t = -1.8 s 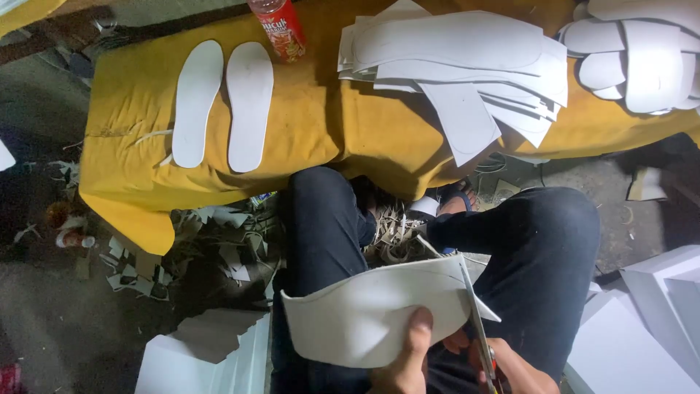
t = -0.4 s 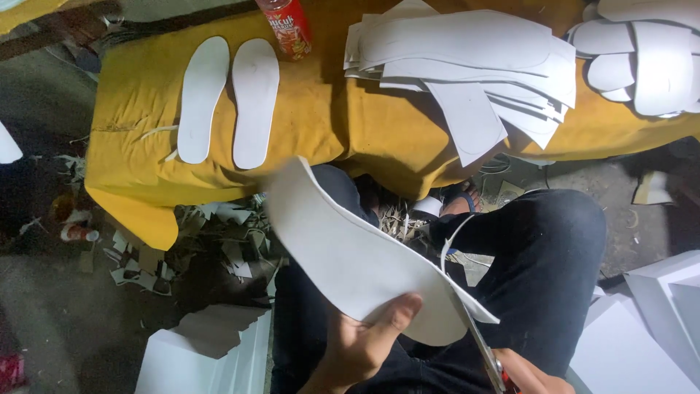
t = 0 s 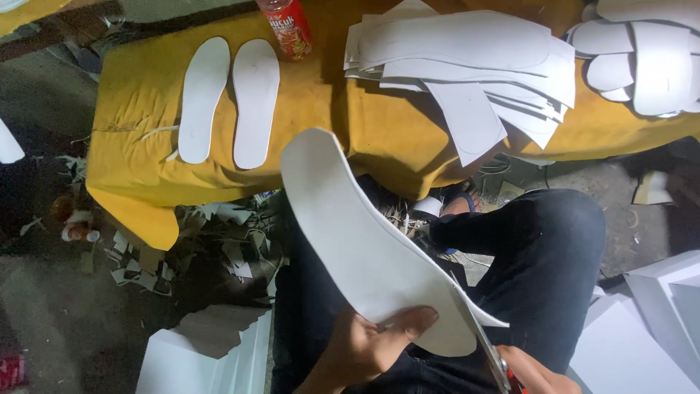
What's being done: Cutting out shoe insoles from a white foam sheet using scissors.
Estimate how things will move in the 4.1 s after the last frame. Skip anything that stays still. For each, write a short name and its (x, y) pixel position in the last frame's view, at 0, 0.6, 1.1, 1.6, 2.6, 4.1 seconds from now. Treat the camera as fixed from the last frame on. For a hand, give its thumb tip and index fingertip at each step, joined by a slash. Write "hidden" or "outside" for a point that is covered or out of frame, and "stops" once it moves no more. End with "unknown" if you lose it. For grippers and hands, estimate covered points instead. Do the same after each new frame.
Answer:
red-handled scissors: (492, 357) (492, 362) (488, 354) (493, 355) (470, 359) (477, 352)
white foam insole: (374, 250) (385, 243) (396, 247) (416, 254) (428, 272) (456, 292)
left hand: (433, 323)/(425, 284) (434, 310)/(427, 303) (415, 294)/(407, 288) (429, 312)/(406, 282) (425, 297)/(422, 314) (454, 289)/(452, 285)
right hand: (498, 381)/(478, 359) (495, 366)/(466, 364) (489, 379)/(466, 365) (481, 388)/(471, 366) (468, 380)/(451, 368) (446, 392)/(444, 358)

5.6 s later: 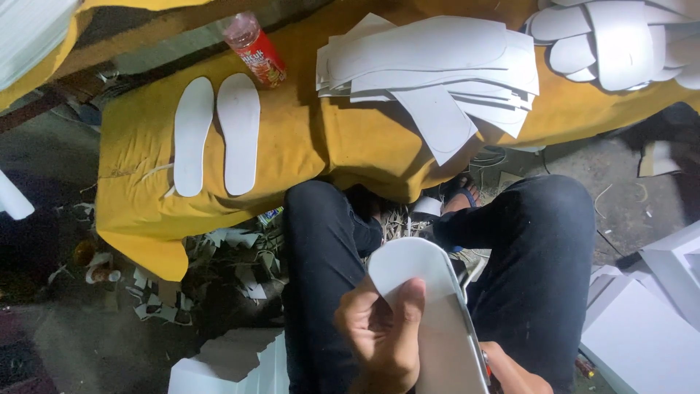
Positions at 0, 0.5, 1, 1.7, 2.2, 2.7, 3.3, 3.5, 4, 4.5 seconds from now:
red-handled scissors: (478, 348) (482, 334) (487, 334) (547, 316) hidden hidden (488, 298) (502, 310) (481, 327) (494, 330)
white foam insole: (435, 317) (441, 323) (439, 325) (562, 127) outside stops
white foam sheet with traced insole outline: (419, 47) (419, 47) (419, 47) (419, 47) (441, 36) (437, 84) (422, 304) (400, 315) (400, 309) (415, 314)
left hand: (419, 286)/(417, 270) (426, 296)/(421, 300) (426, 296)/(434, 282) (510, 81)/(494, 69) (412, 38)/outside (443, 120)/(444, 98) (437, 293)/(430, 283) (414, 300)/(421, 277) (410, 295)/(382, 261) (432, 307)/(421, 285)
right hand: (454, 383)/(451, 354) (479, 355)/(455, 357) (497, 356)/(459, 351) (559, 323)/(531, 317) unknown

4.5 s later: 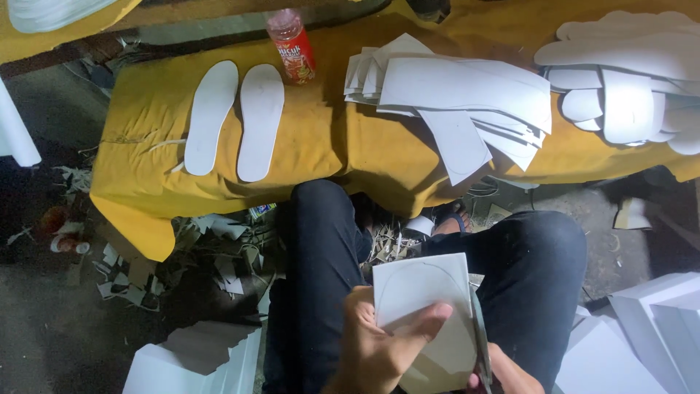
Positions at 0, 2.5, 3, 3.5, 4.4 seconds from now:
red-handled scissors: (481, 350) (472, 341) (471, 340) (478, 355) (476, 359)
white foam sheet with traced insole outline: (427, 320) hidden hidden (357, 320) (365, 295)
right hand: (460, 370)/(451, 362) (457, 360)/(450, 371) (465, 360)/(443, 365) (453, 382)/(452, 375) (457, 387)/(452, 378)

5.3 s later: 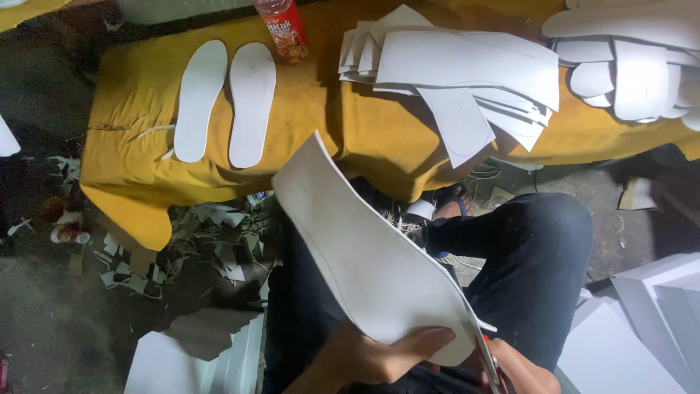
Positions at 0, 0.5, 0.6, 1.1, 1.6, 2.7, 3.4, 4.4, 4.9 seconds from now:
red-handled scissors: (486, 356) (488, 357) (485, 354) (488, 352) (493, 353) (486, 358) (485, 360) (486, 350) (483, 338)
white foam sheet with traced insole outline: (370, 263) (366, 242) (356, 226) (383, 238) (402, 238) (406, 257) (420, 268) (437, 279) (443, 278)
left hand: (443, 338)/(441, 308) (417, 302)/(415, 282) (419, 305)/(421, 294) (425, 306)/(407, 267) (434, 317)/(422, 281) (429, 300)/(424, 298) (423, 275)/(420, 290) (445, 283)/(453, 292) (438, 271)/(440, 251)
right hand: (478, 365)/(465, 374) (473, 374)/(460, 365) (483, 366)/(460, 353) (480, 375)/(465, 366) (516, 363)/(473, 351) (514, 366)/(463, 368) (479, 366)/(452, 359) (475, 359)/(456, 350) (447, 383)/(464, 354)

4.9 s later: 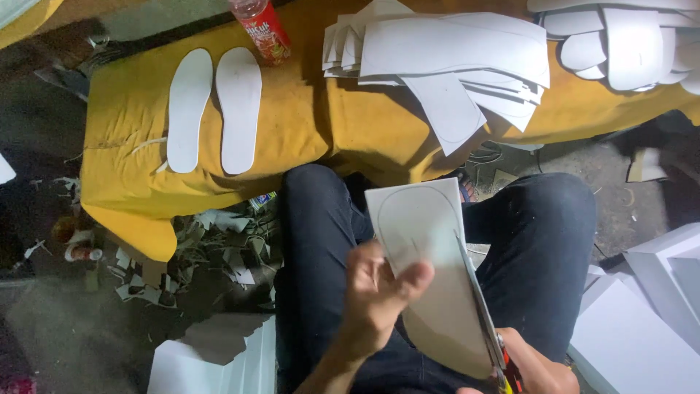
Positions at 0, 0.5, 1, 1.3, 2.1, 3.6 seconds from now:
white foam sheet with traced insole outline: (435, 274) (437, 283) (442, 291) (442, 296) (425, 316) (412, 292)
left hand: (428, 267)/(432, 246) (434, 259)/(430, 228) (443, 272)/(444, 265) (446, 283)/(452, 280) (446, 311)/(451, 306) (442, 311)/(449, 320)
right hand: (455, 376)/(470, 346) (441, 367)/(461, 326) (448, 373)/(470, 328) (447, 365)/(469, 346) (498, 354)/(479, 371) (465, 356)/(463, 344)

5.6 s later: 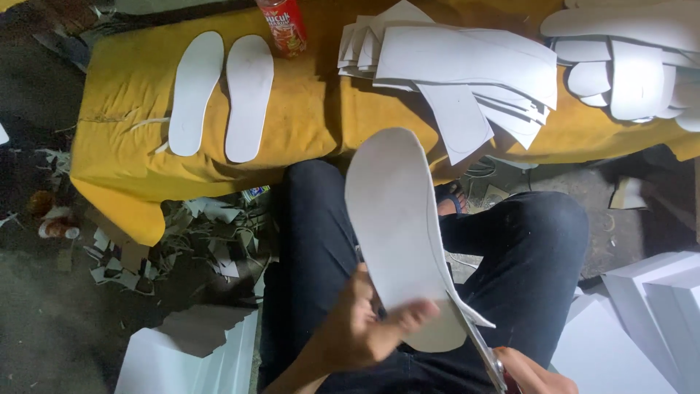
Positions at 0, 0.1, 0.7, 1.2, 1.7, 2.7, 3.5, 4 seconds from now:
red-handled scissors: (487, 356) (486, 356) (479, 367) (470, 372) (470, 372) (475, 370) (476, 361) (481, 350)
white foam sheet with traced insole outline: (402, 241) (403, 243) (398, 236) (396, 239) (399, 256) (406, 275) (423, 287) (434, 289)
left hand: (431, 317)/(422, 302) (416, 300)/(390, 311) (435, 313)/(428, 287) (412, 288)/(387, 281) (419, 299)/(402, 290) (443, 334)/(411, 307) (442, 306)/(395, 284) (450, 306)/(410, 275)
right hand: (514, 385)/(482, 381) (499, 366)/(479, 375) (463, 381)/(456, 371) (463, 378)/(447, 374) (442, 393)/(443, 366) (453, 384)/(443, 364) (477, 377)/(450, 355) (462, 390)/(452, 360)

